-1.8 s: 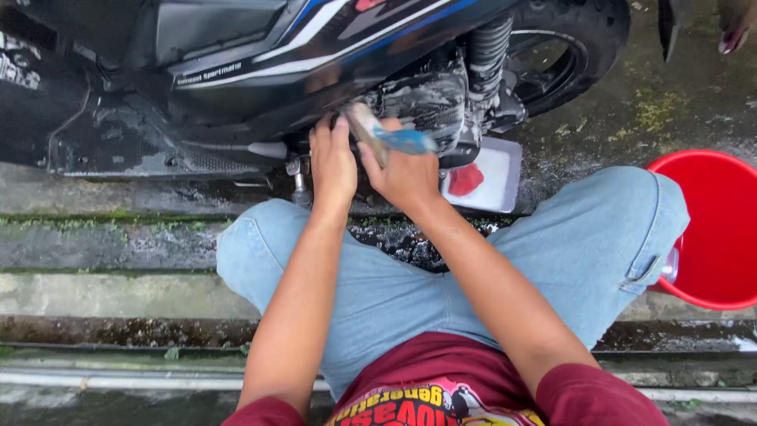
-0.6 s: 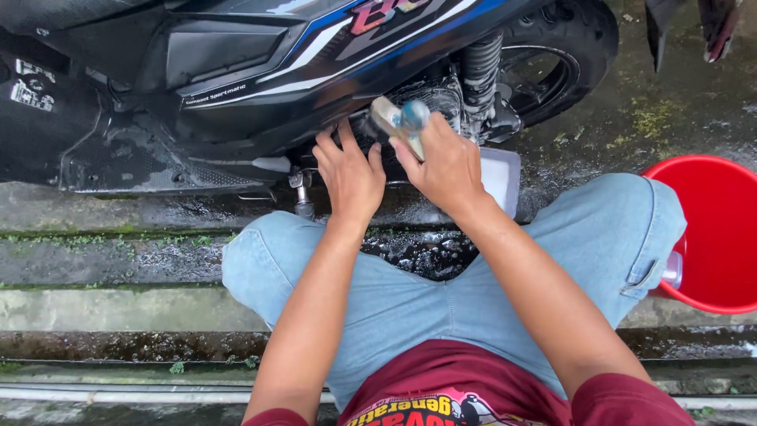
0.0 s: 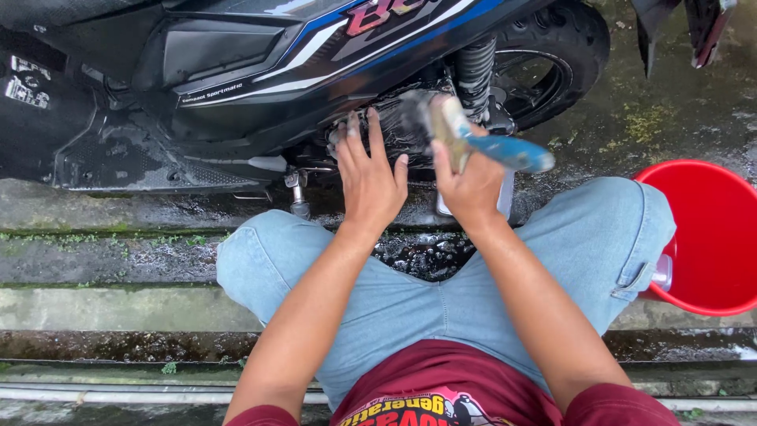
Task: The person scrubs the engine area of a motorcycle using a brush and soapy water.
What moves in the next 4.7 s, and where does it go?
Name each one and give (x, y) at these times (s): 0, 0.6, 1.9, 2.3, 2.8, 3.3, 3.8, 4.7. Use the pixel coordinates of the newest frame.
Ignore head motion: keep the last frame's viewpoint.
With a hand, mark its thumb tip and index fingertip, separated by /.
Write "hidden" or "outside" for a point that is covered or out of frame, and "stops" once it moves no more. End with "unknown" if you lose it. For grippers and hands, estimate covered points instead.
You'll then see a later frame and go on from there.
paintbrush with blue handle: (467, 136) (527, 134) (502, 128) (512, 117) (481, 129) (508, 124) (496, 138) (509, 137)
left hand: (404, 158)/(374, 111) (406, 158)/(374, 118) (409, 164)/(376, 113) (410, 160)/(376, 105) (406, 163)/(386, 103) (407, 160)/(388, 101) stops
right hand: (425, 131)/(454, 153) (484, 135)/(496, 145) (472, 128)/(488, 110) (471, 119)/(487, 92) (459, 125)/(465, 100) (471, 131)/(489, 107) (455, 131)/(471, 111) (470, 128)/(481, 113)

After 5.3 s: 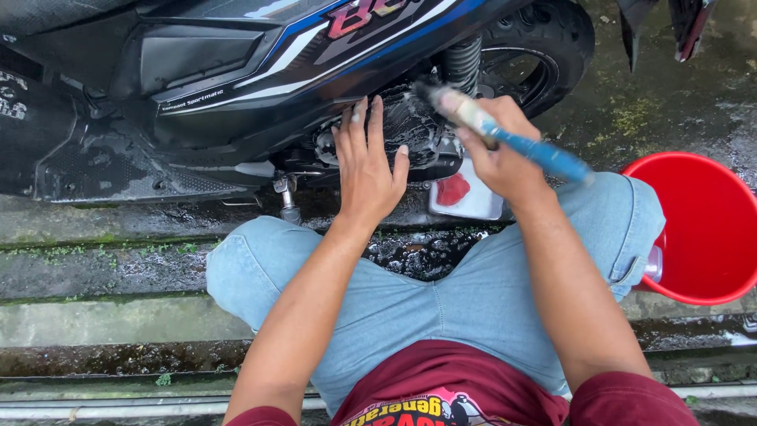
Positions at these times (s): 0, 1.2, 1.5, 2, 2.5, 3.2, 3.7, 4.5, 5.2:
paintbrush with blue handle: (494, 131) (489, 130) (438, 151) (372, 150) (382, 151) (391, 152) (388, 155) (346, 159) (382, 168)
left hand: (403, 149)/(379, 100) (402, 154)/(389, 100) (424, 177)/(402, 115) (381, 151)/(350, 109) (378, 162)/(348, 107) (383, 165)/(369, 105) (382, 163)/(374, 107) (374, 150)/(353, 122) (403, 162)/(390, 127)
right hand: (459, 128)/(469, 112) (447, 129)/(464, 108) (418, 152)/(428, 121) (421, 153)/(418, 114) (430, 142)/(434, 100) (426, 146)/(434, 99) stops

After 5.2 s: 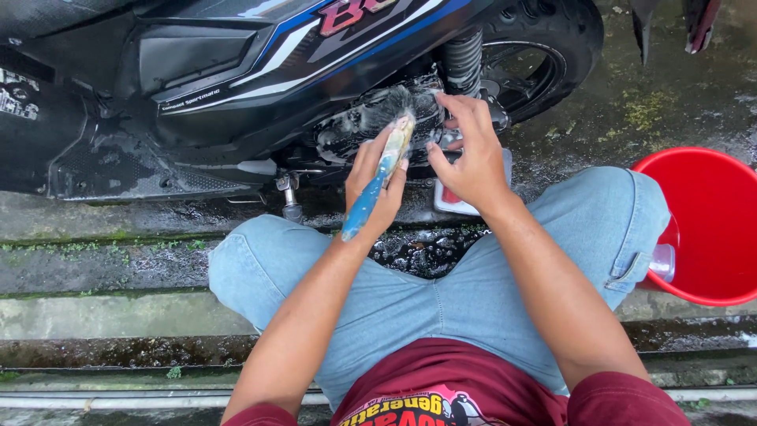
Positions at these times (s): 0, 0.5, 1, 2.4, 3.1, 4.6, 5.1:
paintbrush with blue handle: (386, 166) (391, 163) (420, 168) (358, 175) (343, 176) (358, 165) (339, 164)
left hand: (407, 159)/(393, 124) (400, 160)/(389, 121) (425, 161)/(415, 120) (375, 162)/(356, 127) (362, 158)/(339, 128) (377, 151)/(358, 116) (355, 151)/(330, 118)
right hand: (429, 146)/(438, 95) (444, 143)/(440, 94) (454, 146)/(438, 95) (450, 144)/(439, 93) (446, 145)/(437, 94) stops

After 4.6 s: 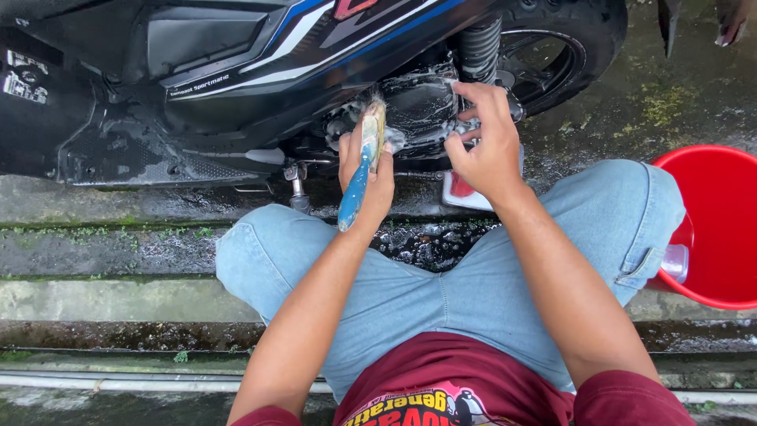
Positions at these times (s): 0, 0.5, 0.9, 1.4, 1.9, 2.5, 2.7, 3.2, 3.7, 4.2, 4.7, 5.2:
paintbrush with blue handle: (365, 157) (347, 155) (359, 156) (378, 153) (405, 162) (408, 130) (415, 133) (425, 90) (424, 91) (409, 163) (379, 155) (404, 165)
left hand: (385, 143)/(366, 107) (363, 143)/(338, 109) (385, 142)/(369, 110) (383, 143)/(370, 103) (390, 145)/(401, 101) (390, 138)/(379, 77) (403, 142)/(386, 73) (424, 103)/(391, 106) (418, 104)/(393, 97) (394, 170)/(393, 91) (379, 153)/(363, 96) (407, 167)/(401, 105)
right hand: (456, 132)/(455, 82) (455, 133)/(455, 82) (455, 131)/(454, 82) (453, 131)/(453, 82) (452, 131)/(452, 82) (451, 132)/(451, 83) (454, 130)/(454, 81) (452, 136)/(459, 97) (450, 138)/(458, 94) (450, 135)/(451, 86) stops

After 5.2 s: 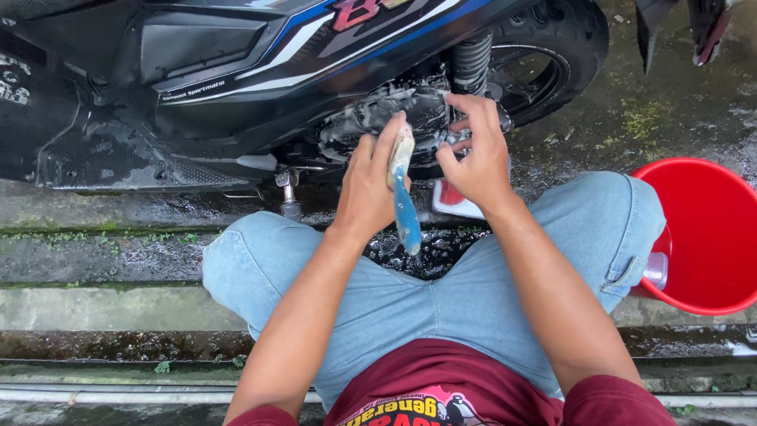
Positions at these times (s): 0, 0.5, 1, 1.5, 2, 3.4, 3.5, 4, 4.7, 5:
paintbrush with blue handle: (400, 172) (370, 160) (388, 156) (433, 165) (438, 169) (348, 168) (324, 165) (336, 173) (321, 169) (319, 169)
left hand: (402, 173)/(398, 112) (379, 148)/(357, 99) (389, 150)/(372, 92) (437, 154)/(436, 88) (436, 158)/(451, 96) (337, 185)/(298, 140) (318, 186)/(286, 142) (311, 181)/(295, 132) (329, 178)/(304, 150) (323, 177)/(301, 143)
right hand: (444, 144)/(447, 94) (447, 144)/(450, 93) (447, 142)/(451, 91) (451, 143)/(447, 94) (448, 139)/(449, 100) (340, 175)/(329, 155) (322, 171)/(311, 153) (332, 170)/(324, 164) (314, 175)/(311, 161) (316, 176)/(308, 159)

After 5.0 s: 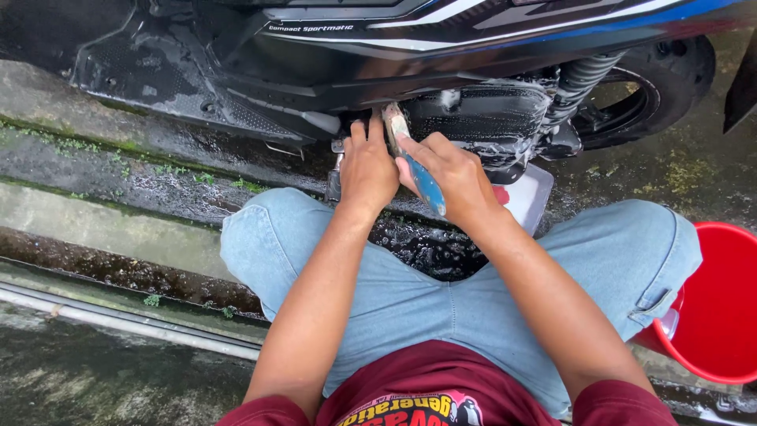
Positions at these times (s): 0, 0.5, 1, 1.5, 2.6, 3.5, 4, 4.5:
paintbrush with blue handle: (408, 156) (420, 161) (437, 177) (440, 195) (451, 202) (432, 194) (422, 192) (425, 192)
left hand: (391, 161)/(377, 119) (384, 161)/(373, 113) (388, 160)/(382, 115) (386, 157)/(379, 114) (392, 160)/(375, 110) (392, 169)/(392, 113) (399, 176)/(404, 168) (401, 160)/(404, 164)
right hand: (402, 162)/(399, 143) (415, 164)/(413, 153) (437, 184)/(433, 169) (438, 199)/(430, 190) (442, 211)/(439, 199) (423, 201)/(422, 189) (412, 202)/(413, 194) (417, 197)/(418, 191)

